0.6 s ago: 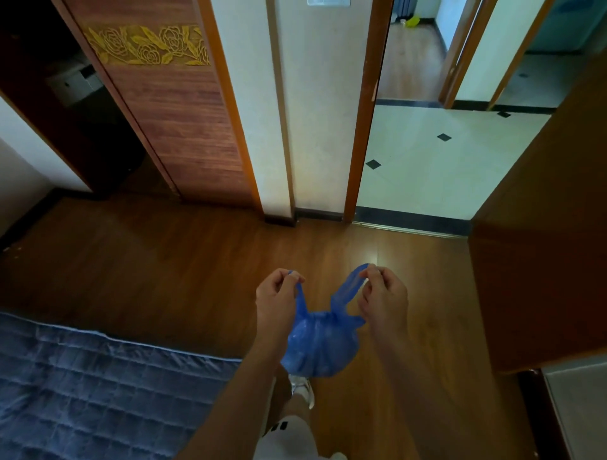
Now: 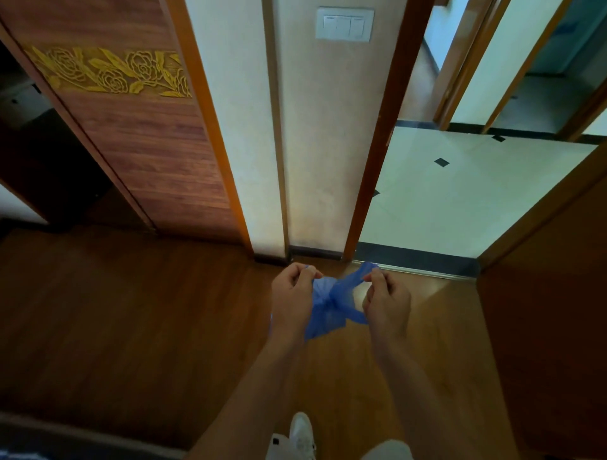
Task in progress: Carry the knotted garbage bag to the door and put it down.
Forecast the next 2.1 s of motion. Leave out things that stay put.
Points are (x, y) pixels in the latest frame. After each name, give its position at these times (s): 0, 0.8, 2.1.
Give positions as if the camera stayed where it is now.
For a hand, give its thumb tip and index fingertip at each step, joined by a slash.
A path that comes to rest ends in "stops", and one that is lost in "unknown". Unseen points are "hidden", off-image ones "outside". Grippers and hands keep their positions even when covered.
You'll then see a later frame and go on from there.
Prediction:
blue knotted garbage bag: (327, 305) (334, 212) (318, 213)
left hand: (306, 271)/(317, 280) (312, 180)/(322, 180) (305, 206)/(307, 206)
right hand: (377, 271)/(367, 276) (360, 180)/(355, 182) (329, 202)/(328, 204)

